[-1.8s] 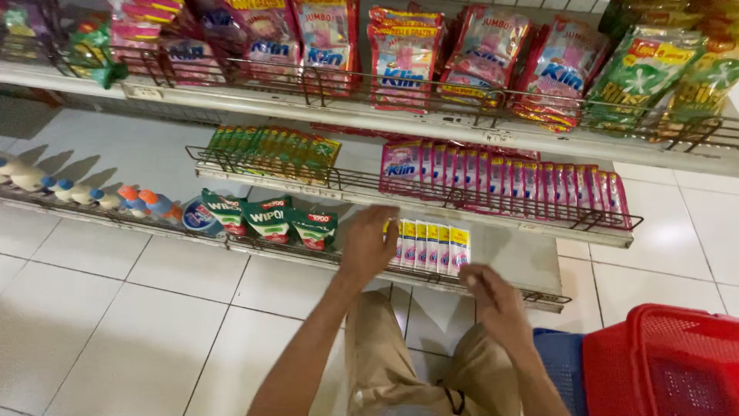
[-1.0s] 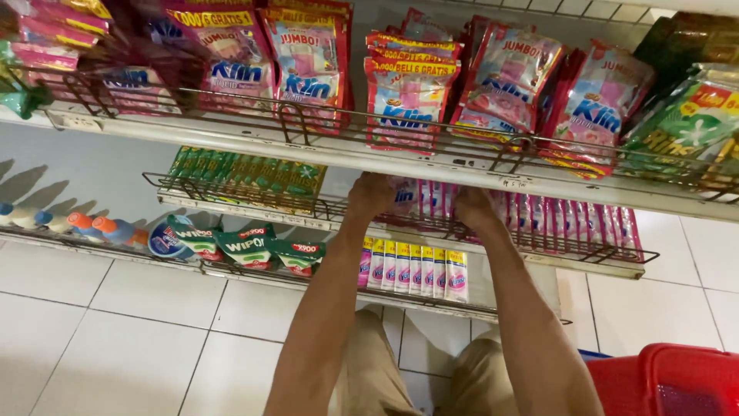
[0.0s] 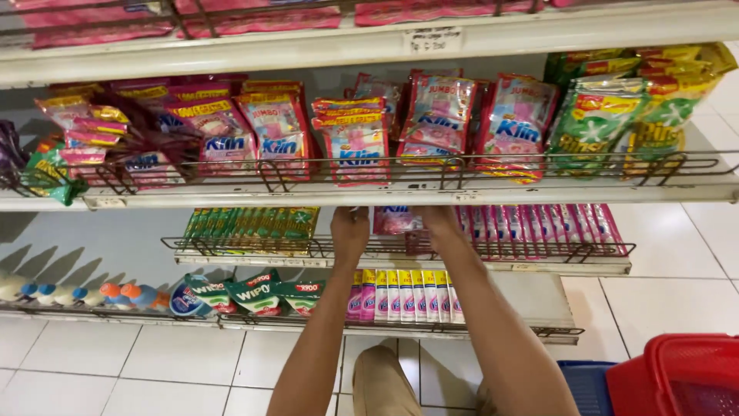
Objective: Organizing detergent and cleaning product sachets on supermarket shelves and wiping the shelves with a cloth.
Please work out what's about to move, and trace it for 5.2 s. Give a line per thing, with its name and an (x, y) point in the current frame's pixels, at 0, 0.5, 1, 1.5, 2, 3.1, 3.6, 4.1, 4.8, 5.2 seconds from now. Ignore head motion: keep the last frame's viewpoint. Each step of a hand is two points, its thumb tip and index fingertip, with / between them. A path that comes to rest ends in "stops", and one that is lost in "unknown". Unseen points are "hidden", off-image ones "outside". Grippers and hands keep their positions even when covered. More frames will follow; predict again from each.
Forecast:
bunch of pink So Klin sachets: (398, 220) (497, 393) outside outside outside outside stops
bunch of pink So Klin sachets: (471, 224) (471, 224) (471, 224) (471, 224) (471, 224) (471, 224) (436, 236) (426, 230) (475, 310) outside
left hand: (368, 209)/(364, 205) (477, 353)/(488, 350) outside outside outside (408, 238)/(400, 234) (409, 235)/(409, 230) (408, 235)/(406, 230) (457, 279)/(464, 269) (557, 364)/(553, 342)
right hand: (412, 198)/(411, 199) (512, 403)/(525, 377) outside outside outside (500, 247)/(492, 244) (482, 230)/(487, 232) (430, 223)/(431, 212) (493, 316)/(498, 284) outside/(607, 376)

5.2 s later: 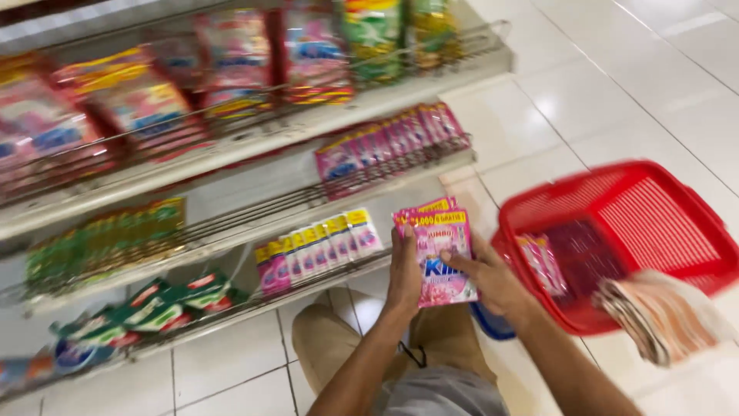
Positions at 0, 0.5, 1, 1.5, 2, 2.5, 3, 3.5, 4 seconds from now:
bunch of pink So Klin sachets: (439, 254) (622, 228) (518, 281) (530, 263) (523, 260) (514, 256) (502, 251) stops
bunch of pink So Klin sachets: (349, 164) (349, 164) (349, 164) (349, 164) (349, 164) (333, 154) (326, 157) (318, 154) (374, 259)
left hand: (404, 230)/(409, 219) (546, 221)/(545, 216) (400, 325)/(407, 330) (386, 305)/(384, 303) (304, 168)/(301, 169) (303, 170)/(302, 167) (305, 171)/(303, 170) (284, 142)/(290, 141) (344, 235)/(360, 228)
right hand: (447, 255)/(448, 226) (621, 224)/(621, 210) (520, 277)/(521, 273) (539, 266)/(535, 262) (387, 146)/(381, 143) (386, 141)/(388, 142) (322, 145)/(327, 124) (336, 137)/(338, 126) (388, 241)/(389, 232)

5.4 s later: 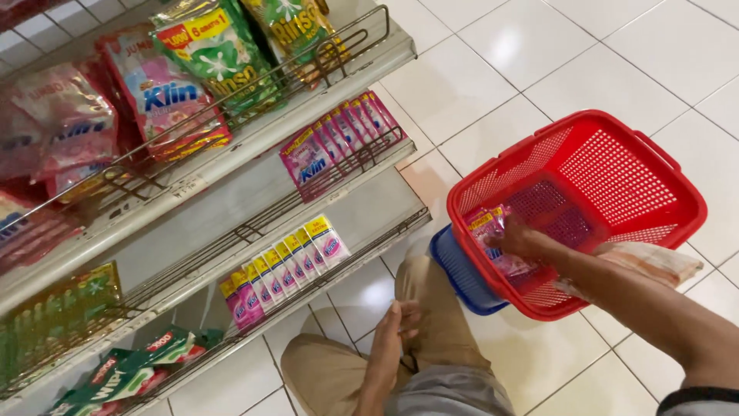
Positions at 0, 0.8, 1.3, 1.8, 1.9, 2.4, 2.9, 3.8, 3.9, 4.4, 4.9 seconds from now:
bunch of pink So Klin sachets: (497, 237) (489, 258) stops
bunch of pink So Klin sachets: (321, 156) (321, 156) (302, 159) (294, 161) (292, 163) (286, 158) (284, 165) (311, 211) (326, 237) (424, 288) (532, 231)
left hand: (390, 304)/(413, 306) (275, 172)/(275, 172) (282, 170)/(275, 164) (281, 170)/(284, 165) (280, 171)/(284, 162) (253, 150)/(251, 141) (264, 135)/(263, 129) (315, 189)/(320, 189) (328, 210)/(332, 207) (369, 284)/(405, 271) (401, 284)/(435, 269)
right hand: (489, 238)/(513, 210) (344, 126)/(343, 127) (336, 119)/(340, 114) (300, 123)/(302, 118) (287, 138)/(287, 129) (306, 118)/(305, 112) (293, 137)/(293, 128) (337, 197)/(341, 187) (349, 216)/(356, 201) (423, 282)/(433, 259) (520, 218)/(528, 200)

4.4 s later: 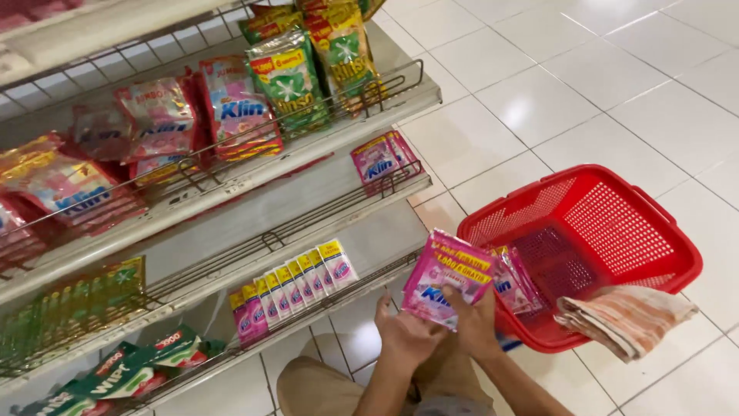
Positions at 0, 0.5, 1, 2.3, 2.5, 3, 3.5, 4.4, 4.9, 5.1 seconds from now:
bunch of pink So Klin sachets: (450, 280) (547, 232) (506, 274) (496, 248) (496, 248) (496, 248) (496, 248) hidden hidden hidden
bunch of pink So Klin sachets: (386, 161) (386, 161) (386, 161) (383, 160) (381, 164) (362, 169) (498, 132) (498, 263) stops
left hand: (391, 288)/(424, 282) (422, 289)/(453, 282) (467, 316)/(476, 311) (369, 166)/(368, 161) (365, 169)/(367, 169) (341, 148)/(338, 146) (382, 287)/(382, 275) (370, 369)/(367, 359) (359, 384)/(356, 377) (347, 398)/(344, 390)
right hand: (443, 289)/(452, 270) (535, 236)/(542, 222) (493, 277)/(514, 250) (387, 145)/(395, 146) (368, 144)/(365, 137) (346, 151)/(354, 137) (502, 133)/(498, 130) (497, 261)/(508, 239) (494, 259)/(517, 232) (484, 250)/(510, 221)

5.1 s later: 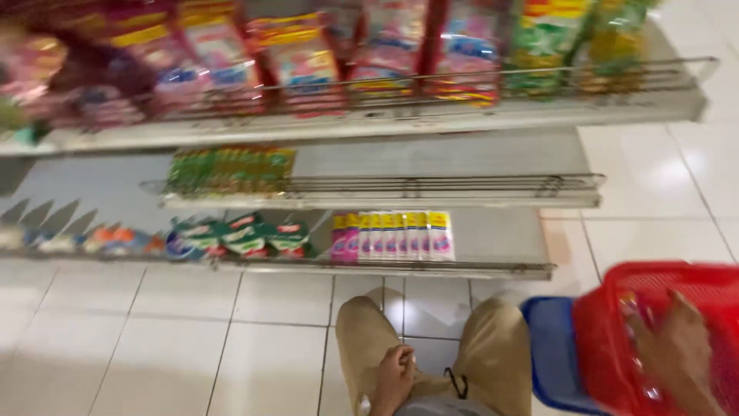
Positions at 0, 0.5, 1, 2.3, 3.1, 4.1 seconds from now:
bunch of yellow Rinso sachets: (263, 171) (263, 171) (263, 171) (245, 183) (275, 181) (486, 339)
left hand: (410, 356)/(409, 348) (322, 306)/(321, 295) (183, 182)/(187, 179) (236, 159)/(239, 151) (275, 170)/(272, 154) (468, 318)/(485, 297)
right hand: (630, 310)/(677, 297) (367, 276)/(366, 260) (267, 171)/(269, 171) (271, 185)/(269, 179) (299, 165)/(306, 161) (487, 322)/(475, 314)

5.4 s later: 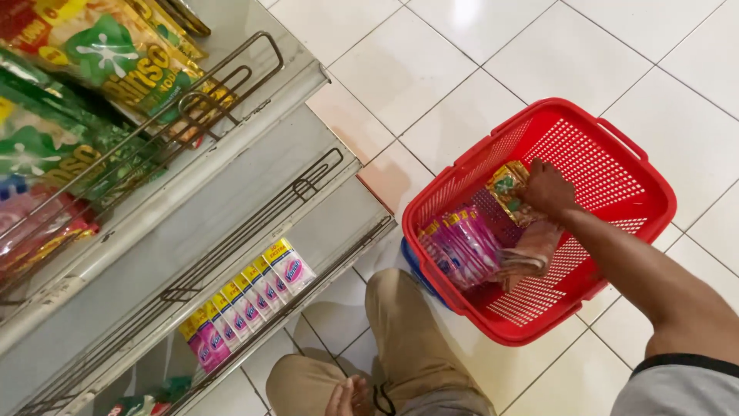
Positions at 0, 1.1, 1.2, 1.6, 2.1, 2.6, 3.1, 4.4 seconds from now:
bunch of yellow Rinso sachets: (514, 191) hidden hidden hidden hidden hidden hidden (446, 331)
bunch of green Rinso sachets: outside outside outside outside outside outside outside (341, 413)
left hand: (351, 376)/(356, 379) outside outside outside outside outside outside outside/(297, 407)
right hand: (508, 190)/(535, 167) (297, 296)/(287, 287) (168, 397)/(159, 383) outside outside outside outside outside/(314, 403)

